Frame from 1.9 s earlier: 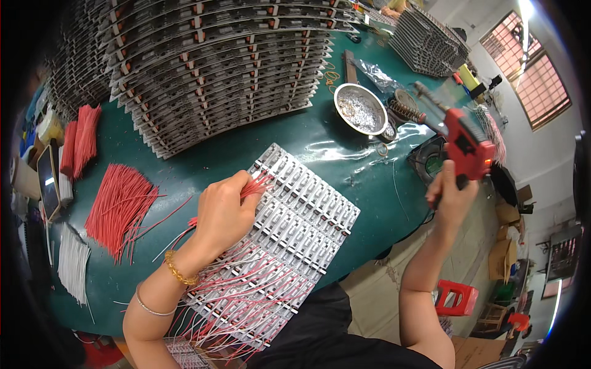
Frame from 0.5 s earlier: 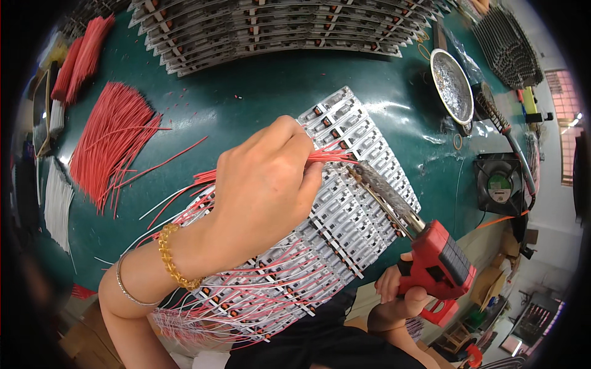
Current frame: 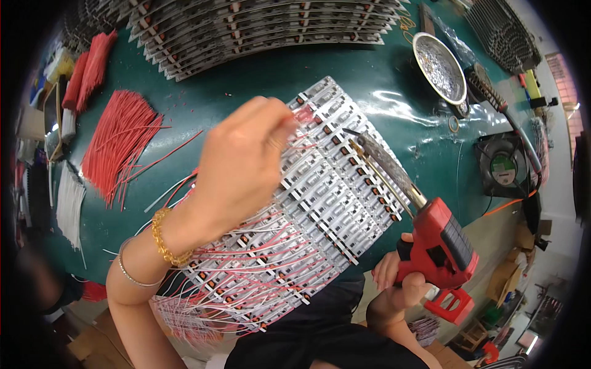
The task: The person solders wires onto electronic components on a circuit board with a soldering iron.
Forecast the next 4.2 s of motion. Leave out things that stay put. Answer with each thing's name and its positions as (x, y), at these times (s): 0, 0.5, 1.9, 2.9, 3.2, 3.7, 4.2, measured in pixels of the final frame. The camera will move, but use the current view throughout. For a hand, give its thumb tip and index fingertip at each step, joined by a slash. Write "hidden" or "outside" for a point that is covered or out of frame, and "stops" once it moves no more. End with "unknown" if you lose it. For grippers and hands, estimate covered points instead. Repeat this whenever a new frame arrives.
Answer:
red soldering gun: (438, 240) (441, 243) (427, 251) (429, 261) (433, 266) (436, 270) (433, 274)
small bunch of red wires: (301, 118) (312, 144) (316, 163) (321, 168) (323, 168) (331, 182) (332, 182)
left hand: (288, 127)/(281, 126) (312, 159)/(299, 155) (303, 170)/(294, 166) (311, 174)/(303, 168) (310, 175)/(305, 171) (323, 185)/(318, 179) (322, 186)/(316, 180)
right hand: (419, 280)/(403, 228) (427, 284)/(406, 233) (409, 294)/(394, 248) (414, 299)/(398, 257) (404, 304)/(400, 262) (419, 308)/(404, 260) (403, 309)/(402, 268)

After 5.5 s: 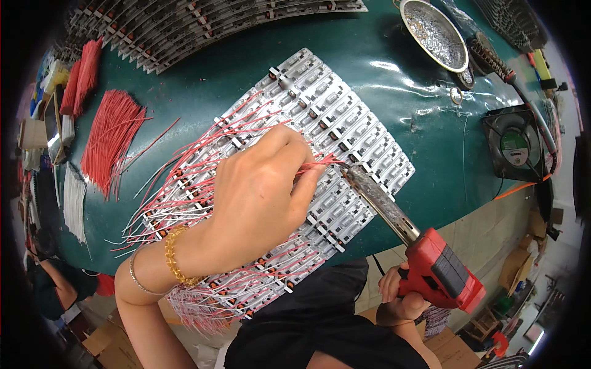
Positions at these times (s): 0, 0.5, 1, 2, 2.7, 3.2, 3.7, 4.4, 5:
red soldering gun: (436, 265) (438, 269) (447, 270) (437, 274) (435, 277) (438, 280) (447, 286) (435, 287) (434, 287)
small bunch of red wires: (315, 165) (318, 164) (335, 175) (325, 174) (334, 187) (337, 187) (341, 193) stops
left hand: (306, 169)/(298, 167) (307, 168)/(301, 167) (326, 180)/(315, 180) (316, 177)/(309, 179) (327, 188)/(320, 186) (327, 187)/(320, 186) (331, 195)/(329, 190) (337, 196)/(331, 191) (335, 196)/(326, 192)
right hand: (408, 308)/(400, 258) (411, 307)/(407, 255) (423, 305)/(422, 256) (403, 311)/(407, 261) (407, 314)/(407, 270) (413, 315)/(413, 264) (424, 321)/(422, 268) (414, 320)/(406, 275) (411, 322)/(409, 271)

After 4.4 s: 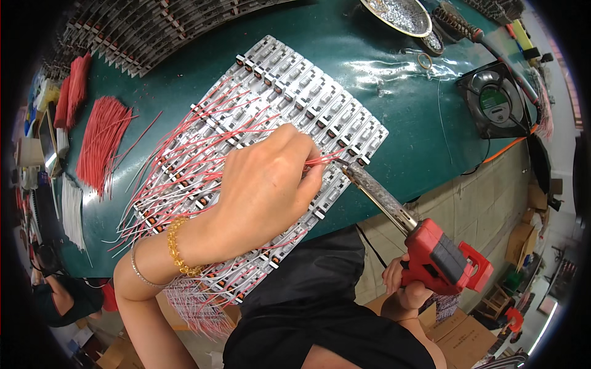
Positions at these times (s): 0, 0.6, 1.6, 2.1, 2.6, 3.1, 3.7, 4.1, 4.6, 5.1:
red soldering gun: (431, 255) (430, 255) (433, 259) (444, 263) (431, 262) (428, 264) (450, 240) (480, 224) (458, 210) (459, 170)
small bunch of red wires: (317, 161) (314, 162) (327, 169) (336, 172) (341, 180) (341, 181) hidden hidden hidden hidden
left hand: (309, 167)/(303, 162) (308, 167)/(299, 164) (322, 171)/(315, 173) (324, 177)/(326, 170) (333, 182)/(328, 187) (331, 182)/(328, 188) (252, 216)/(237, 175) (143, 149)/(138, 135) (116, 134)/(109, 129) (106, 126)/(104, 126)
right hand: (413, 291)/(400, 247) (410, 293)/(402, 242) (412, 295)/(396, 260) (427, 298)/(413, 247) (417, 298)/(399, 263) (411, 298)/(402, 254) (434, 273)/(425, 224) (448, 258)/(458, 203) (432, 243)/(437, 192) (449, 198)/(431, 162)

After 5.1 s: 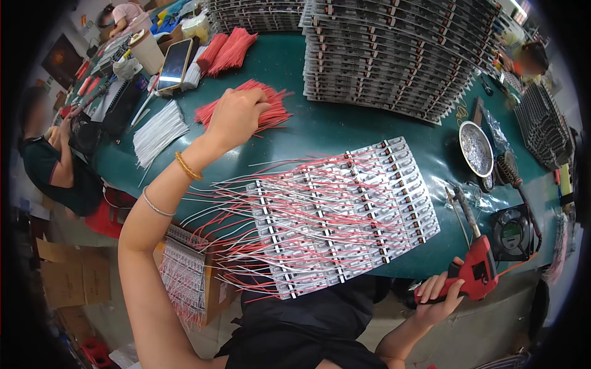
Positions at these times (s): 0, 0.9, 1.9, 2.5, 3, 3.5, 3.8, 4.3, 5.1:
red soldering gun: (475, 265) (475, 261) (476, 263) (477, 265) (495, 268) (516, 209) (531, 218) (463, 190) (444, 207)
small bunch of red wires: (260, 103) (239, 29) (276, 111) (284, 112) (365, 152) (377, 197) (374, 198) (357, 139) (349, 143)
left hand: (264, 106)/(261, 105) (237, 40)/(245, 48) (255, 117)/(250, 113) (271, 116)/(268, 112) (367, 156)/(363, 152) (374, 203)/(369, 196) (367, 203)/(365, 196) (360, 145)/(351, 143) (356, 149)/(344, 153)
right hand: (463, 280)/(459, 257) (461, 275)/(458, 251) (464, 276)/(461, 253) (463, 280)/(460, 255) (476, 276)/(479, 254) (497, 215)/(495, 223) (508, 233)/(519, 227) (452, 213)/(440, 199) (435, 230)/(423, 219)

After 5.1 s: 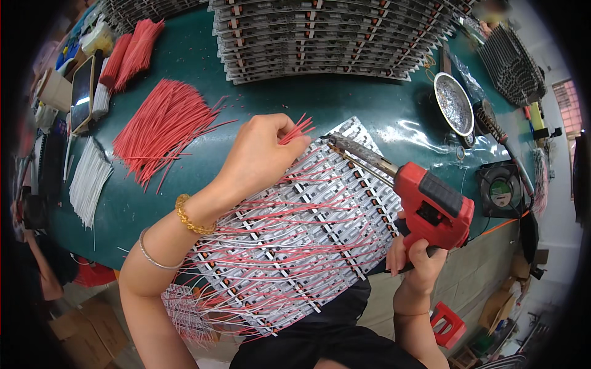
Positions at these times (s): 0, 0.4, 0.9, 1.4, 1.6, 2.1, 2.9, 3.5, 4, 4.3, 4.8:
red soldering gun: (428, 203) (456, 204) (454, 201) (452, 208) (449, 208) (447, 203) (453, 205) (454, 206) stops
small bunch of red wires: (294, 133) (295, 125) (168, 105) hidden hidden hidden hidden hidden hidden hidden hidden
small bunch of white wires: hidden hidden hidden hidden hidden hidden (89, 166) (143, 132) (150, 128) (146, 105) (133, 110)
left hand: (304, 140)/(290, 145) (304, 132)/(290, 128) (177, 121)/(167, 100) (156, 157)/(137, 105) (164, 146)/(146, 95) (156, 115)/(139, 81) (89, 166)/(87, 168) (120, 133)/(121, 129) (132, 134)/(128, 130) (146, 116)/(133, 115) (139, 117)/(133, 119)
right hand: (420, 240)/(402, 212) (462, 231)/(434, 205) (451, 225)/(428, 202) (448, 237)/(427, 209) (447, 236)/(424, 209) (447, 231)/(424, 205) (448, 229)/(430, 204) (447, 230)/(429, 204) (446, 236)/(426, 207) stops

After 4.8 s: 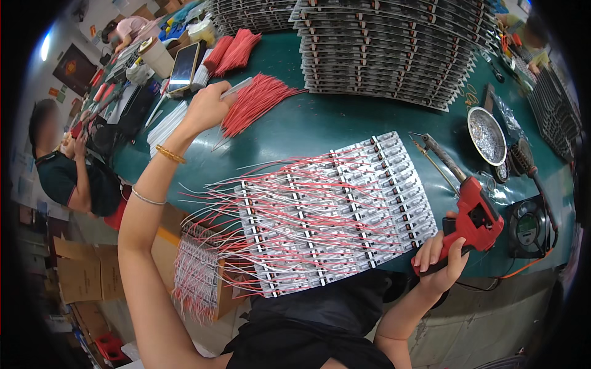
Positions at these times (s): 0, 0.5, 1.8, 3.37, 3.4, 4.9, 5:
red soldering gun: (475, 213) (475, 214) (444, 209) (465, 235) (465, 235) (449, 237) (449, 239)
small bunch of white wires: (233, 89) (281, 100) (349, 131) (341, 109) (347, 118) (356, 150) (357, 151)
left hand: (236, 96)/(230, 97) (274, 94)/(265, 91) (353, 144)/(340, 149) (338, 111)/(334, 121) (346, 121)/(339, 129) (356, 156)/(348, 150) (357, 159)/(349, 154)
right hand: (466, 236)/(452, 211) (466, 238)/(452, 211) (428, 240)/(429, 219) (453, 263)/(441, 235) (452, 265)/(440, 236) (431, 263)/(428, 238) (432, 267)/(428, 240)

